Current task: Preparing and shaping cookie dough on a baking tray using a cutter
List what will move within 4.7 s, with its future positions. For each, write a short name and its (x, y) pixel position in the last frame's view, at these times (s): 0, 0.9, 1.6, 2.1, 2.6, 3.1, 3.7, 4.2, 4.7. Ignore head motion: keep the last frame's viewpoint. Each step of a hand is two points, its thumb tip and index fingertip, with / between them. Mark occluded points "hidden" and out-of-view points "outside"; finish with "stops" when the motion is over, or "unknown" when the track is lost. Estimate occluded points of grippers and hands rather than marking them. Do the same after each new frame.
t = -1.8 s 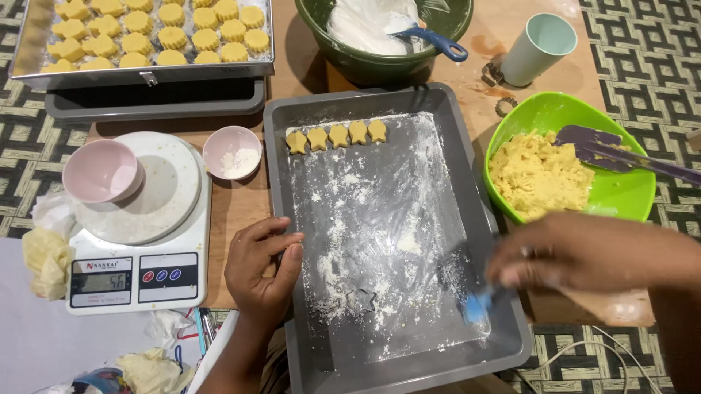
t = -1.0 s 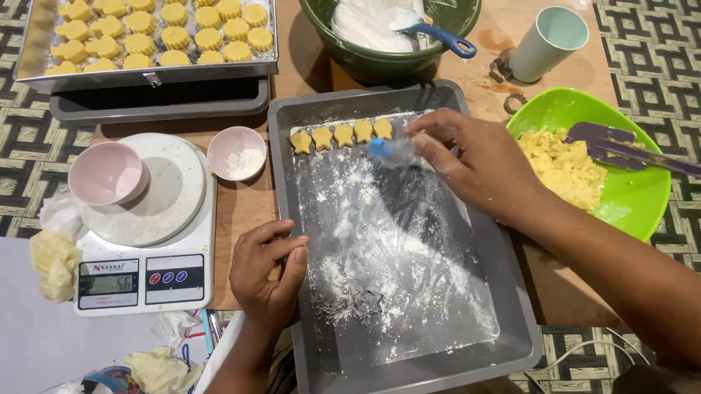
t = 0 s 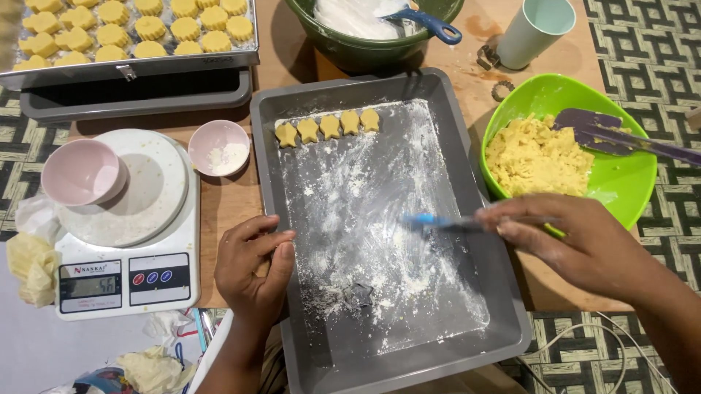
blue pastry brush with clear handle: (455, 224) (512, 300) (352, 251) (372, 349) (403, 233) (454, 205) (514, 255) (554, 48) (396, 36)
right hand: (500, 233)/(479, 218) (537, 304)/(514, 297) (380, 271)/(360, 256) (409, 361)/(387, 358) (431, 247)/(411, 237) (471, 250)/(463, 229) (564, 297)/(546, 283) (597, 84)/(586, 71) (403, 43)/(394, 32)

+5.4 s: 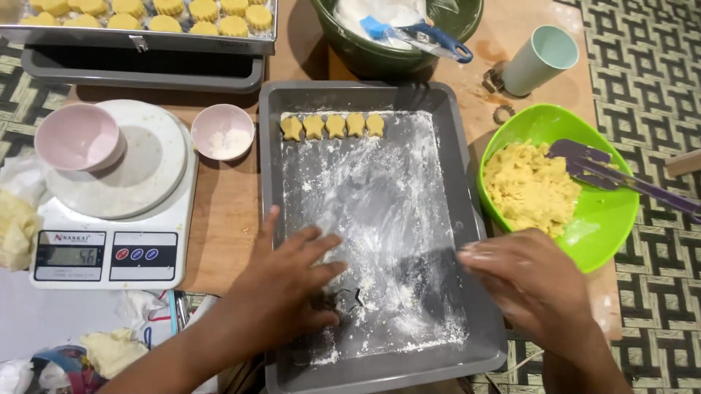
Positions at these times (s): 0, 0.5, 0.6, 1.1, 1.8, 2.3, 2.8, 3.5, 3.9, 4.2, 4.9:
star-shaped metal cookie cutter: (348, 300) (359, 248) (354, 245) (362, 235) stops
left hand: (337, 321)/(349, 264) (353, 258)/(363, 230) (355, 243)/(363, 215) (346, 242)/(348, 218) (346, 241)/(345, 212) (347, 240)/(345, 213) (345, 239)/(344, 212) (344, 238)/(344, 212) stops
right hand: (472, 278)/(466, 262) (402, 265)/(387, 245) (395, 259)/(382, 242) (395, 249)/(389, 231) (525, 229)/(493, 205) (549, 190)/(542, 175) (539, 215)/(530, 203) (557, 205)/(554, 178) (571, 198)/(568, 172) (527, 223)/(527, 200) (590, 187)/(573, 178)

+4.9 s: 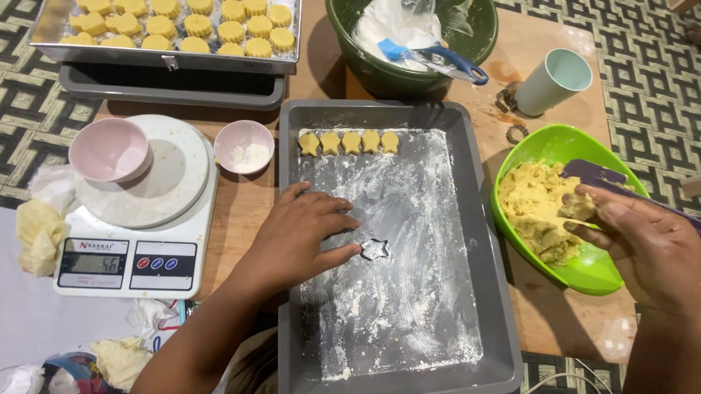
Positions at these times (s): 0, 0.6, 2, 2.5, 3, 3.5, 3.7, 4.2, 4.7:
left hand: (360, 249)/(358, 225) (360, 249)/(358, 226) (361, 249)/(359, 227) (360, 250)/(360, 227) (361, 250)/(359, 227) (361, 250)/(360, 227) (361, 250)/(359, 227) (362, 251)/(360, 227) (363, 266)/(361, 229)
right hand: (607, 208)/(589, 199) (528, 242)/(524, 203) (556, 214)/(562, 190) (589, 181)/(564, 190) (577, 203)/(575, 176) (574, 197)/(570, 179) (572, 215)/(567, 183) (553, 217)/(554, 198) (579, 219)/(578, 178)

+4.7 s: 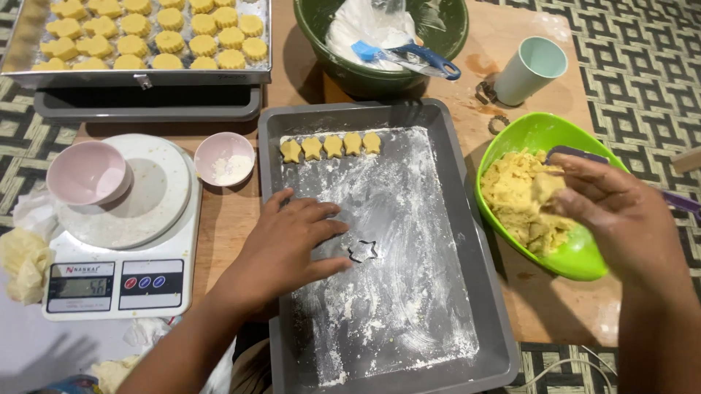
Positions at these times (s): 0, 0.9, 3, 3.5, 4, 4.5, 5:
small lump of yellow dough: (547, 194) (363, 247) (363, 240) stops
left hand: (349, 266)/(347, 229) (355, 262)/(345, 243) unknown
right hand: (559, 203)/(555, 163) (366, 258)/(364, 238) unknown

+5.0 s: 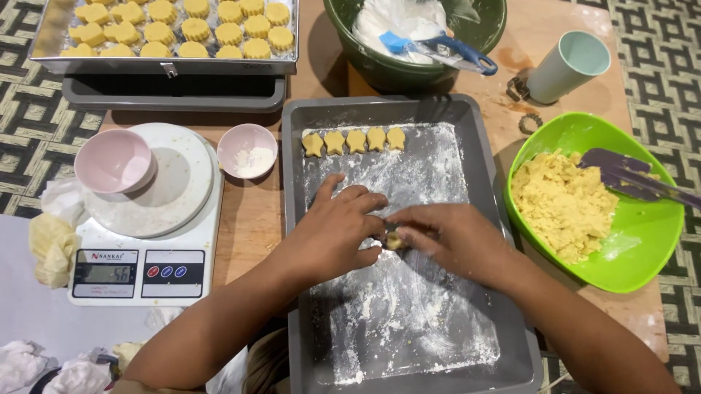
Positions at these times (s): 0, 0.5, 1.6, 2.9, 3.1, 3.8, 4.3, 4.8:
left hand: (376, 252)/(373, 242) (376, 252)/(371, 241) (376, 250)/(372, 239) (383, 261)/(378, 241) stops
right hand: (400, 231)/(391, 223) (390, 246)/(390, 220) (395, 242)/(398, 214) (402, 261)/(399, 252) (401, 264)/(402, 254) (480, 233)/(462, 220) (573, 234)/(557, 233) (459, 273)/(393, 249)

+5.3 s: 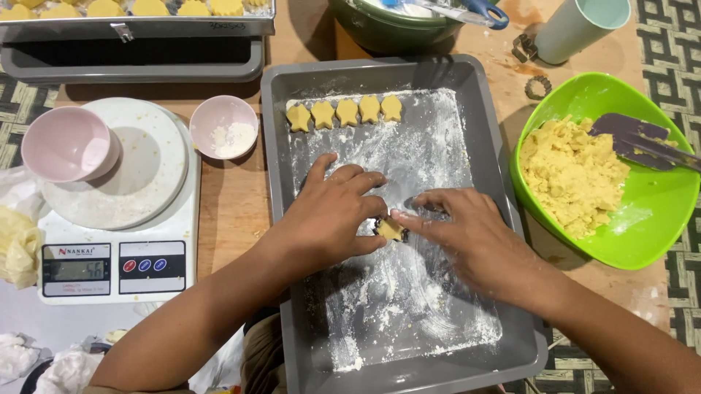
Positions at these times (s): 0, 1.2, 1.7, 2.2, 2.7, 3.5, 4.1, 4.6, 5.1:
right hand: (459, 238)/(392, 219) (441, 239)/(388, 234) (455, 244)/(393, 238) (442, 237)/(391, 231) (445, 241)/(392, 232) (446, 232)/(406, 226) (442, 240)/(406, 230) (438, 242)/(400, 237) (436, 236)/(398, 223)

